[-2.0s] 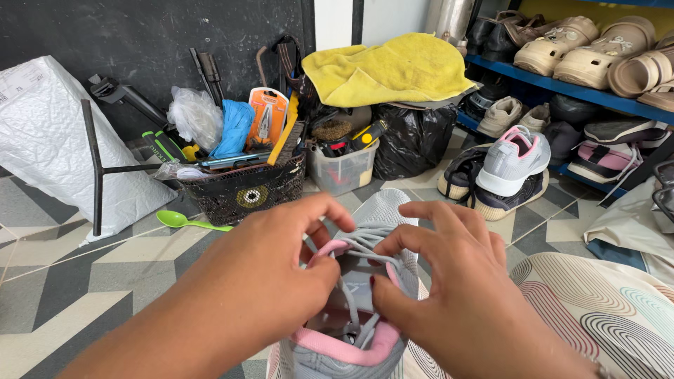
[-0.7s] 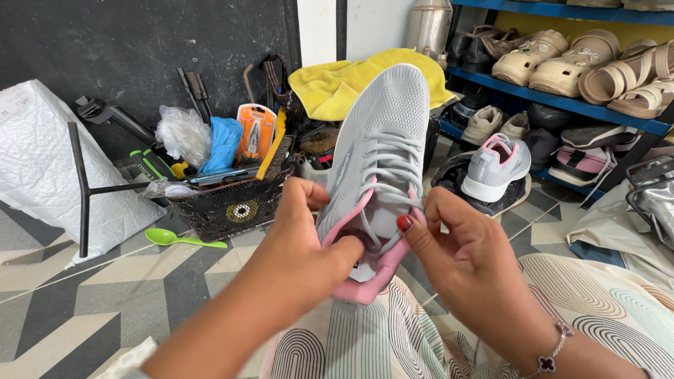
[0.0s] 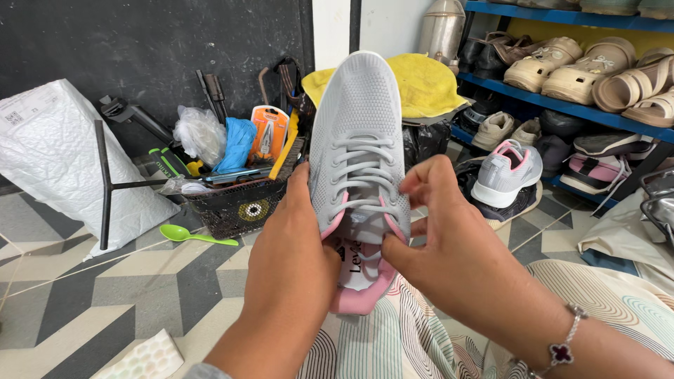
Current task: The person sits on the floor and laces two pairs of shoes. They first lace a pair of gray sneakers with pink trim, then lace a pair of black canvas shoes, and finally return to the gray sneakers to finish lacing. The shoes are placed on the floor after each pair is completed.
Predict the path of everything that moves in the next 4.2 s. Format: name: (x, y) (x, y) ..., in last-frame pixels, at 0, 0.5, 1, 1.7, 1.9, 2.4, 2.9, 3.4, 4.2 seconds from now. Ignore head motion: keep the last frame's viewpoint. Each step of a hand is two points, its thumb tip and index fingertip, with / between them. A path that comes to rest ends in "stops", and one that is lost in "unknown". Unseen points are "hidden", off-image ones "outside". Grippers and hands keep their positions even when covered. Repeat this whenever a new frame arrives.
gray sneaker with pink trim: (358, 181) (343, 179) (335, 176) (408, 182) (398, 200) (385, 203) stops
gray sneaker with pink trim: (507, 173) (507, 173) (507, 173) (507, 173) (507, 173) (474, 128) (350, 218) (315, 263) (314, 259)
left hand: (322, 251)/(302, 162) (330, 229)/(286, 163) (338, 249)/(300, 178) (393, 165)/(404, 208) (390, 187)/(383, 216) (379, 170)/(367, 174) (355, 262)/(324, 182) (319, 283)/(320, 221) (321, 215)/(319, 217)
right hand: (374, 237)/(405, 190) (380, 234)/(410, 155) (367, 219)/(362, 201) (449, 153)/(442, 148) (465, 160)/(487, 141) (467, 182)/(475, 174) (368, 341)/(369, 305) (364, 244)/(362, 256) (349, 302)/(358, 276)

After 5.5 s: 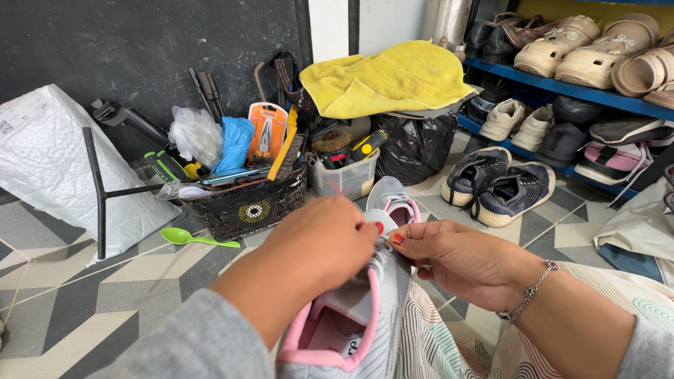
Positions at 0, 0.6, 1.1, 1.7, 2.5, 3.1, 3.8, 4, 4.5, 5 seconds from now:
left hand: (367, 232)/(357, 243) (359, 254)/(364, 248) (362, 259)/(356, 249) (358, 255)/(338, 245) (365, 253)/(363, 245) (363, 246)/(354, 247) (355, 238)/(340, 242) (343, 246)/(337, 249) (344, 236)/(330, 242) (356, 265)/(335, 269)
right hand: (395, 242)/(384, 246) (392, 242)/(384, 250) (379, 247)/(388, 260) (386, 247)/(380, 254) (384, 234)/(380, 236) (392, 234)/(387, 237) (377, 248)/(380, 251) (387, 245)/(393, 253) (378, 248)/(374, 239) (378, 254)/(380, 262)

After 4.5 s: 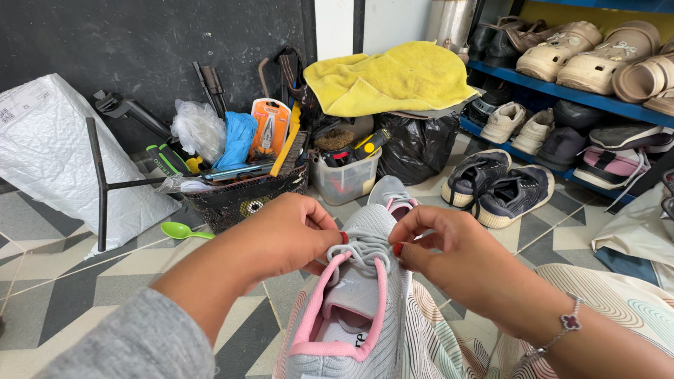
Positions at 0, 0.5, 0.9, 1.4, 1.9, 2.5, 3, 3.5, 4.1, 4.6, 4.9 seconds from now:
left hand: (351, 235)/(337, 241) (364, 264)/(341, 267) (357, 260)/(336, 240) (361, 261)/(345, 237) (365, 265)/(350, 238) (367, 238)/(360, 245) (360, 251)/(342, 251) (374, 253)/(366, 260) (363, 254)/(338, 255) (339, 231)/(342, 250) (360, 261)/(337, 270)
right hand: (386, 248)/(382, 239) (385, 254)/(387, 262) (391, 267)/(397, 267) (381, 257)/(381, 248) (383, 254)/(390, 255) (383, 235)/(383, 244) (386, 251)/(391, 260) (385, 247)/(386, 243) (391, 248)/(384, 251) (389, 235)/(388, 255) (379, 237)/(377, 234)

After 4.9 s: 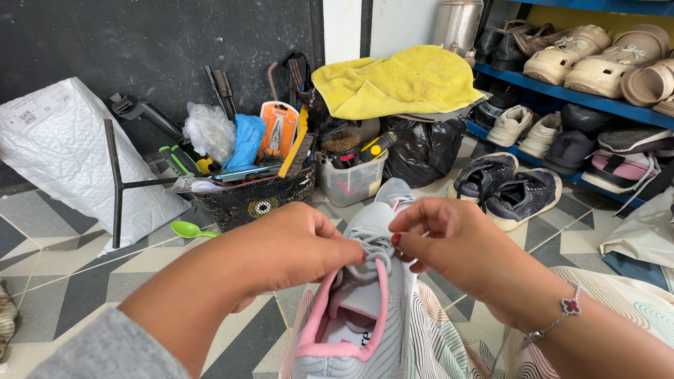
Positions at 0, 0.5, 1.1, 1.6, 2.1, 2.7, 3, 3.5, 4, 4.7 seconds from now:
left hand: (366, 257)/(343, 267) (357, 266)/(330, 260) (361, 259)/(336, 257) (356, 228)/(348, 253) (354, 251)/(351, 253) (343, 239)/(353, 234) (338, 253)/(355, 235) (357, 233)/(351, 235) (360, 231)/(354, 236) (346, 242)/(342, 248)
right hand: (384, 234)/(383, 233) (379, 250)/(381, 257) (386, 261)/(385, 268) (396, 241)/(377, 236) (394, 261)/(388, 257) (386, 254)/(378, 242) (390, 256)/(376, 240) (366, 260)/(368, 253) (359, 233)/(367, 241) (369, 263)/(360, 251)

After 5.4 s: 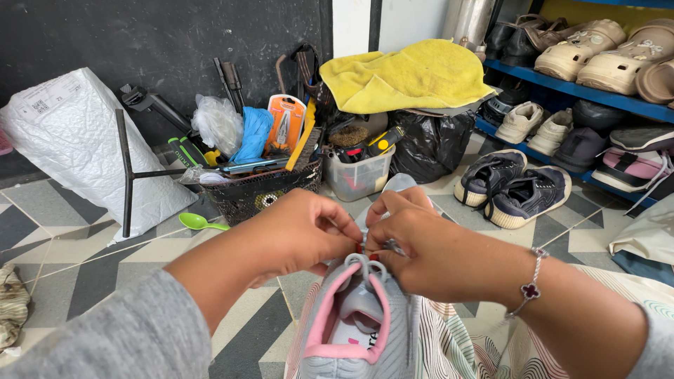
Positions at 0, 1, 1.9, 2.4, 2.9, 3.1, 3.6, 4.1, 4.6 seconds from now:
gray sneaker with pink trim: (356, 297) (363, 290) (360, 286) (363, 289) (361, 290) (361, 290) (362, 294) (366, 298) (377, 298)
left hand: (362, 245)/(357, 242) (378, 248)/(371, 251) (349, 223)/(352, 239) (368, 235)/(356, 247) (342, 231)/(344, 236) (374, 236)/(378, 243) (358, 267)/(362, 267) (377, 286)/(368, 280) (388, 277)/(370, 264)
right hand: (375, 269)/(370, 263) (413, 238)/(403, 233) (402, 239)/(387, 238) (392, 255)/(402, 258) (403, 240)/(399, 240) (400, 250)/(414, 262) (392, 262)/(388, 269) (399, 254)/(398, 262) (407, 257)/(398, 264)

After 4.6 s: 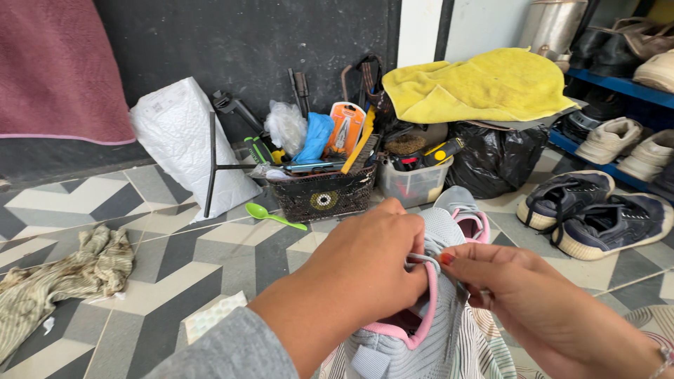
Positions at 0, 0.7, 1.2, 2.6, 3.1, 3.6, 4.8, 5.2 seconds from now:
gray sneaker with pink trim: (413, 297) (413, 297) (411, 287) (429, 288) (420, 276) (458, 173) (516, 237) (498, 240)
left hand: (423, 275)/(407, 261) (426, 279)/(409, 262) (402, 266)/(396, 248) (411, 265)/(411, 230) (421, 241)/(425, 205) (473, 220)/(388, 166) (472, 220)/(457, 230) (474, 226)/(449, 206)
right hand: (448, 261)/(438, 269) (452, 259)/(440, 263) (453, 265)/(451, 262) (458, 282)/(447, 269) (459, 230)/(479, 228) (502, 187)/(519, 158) (539, 234)/(531, 227) (518, 239)/(516, 228)

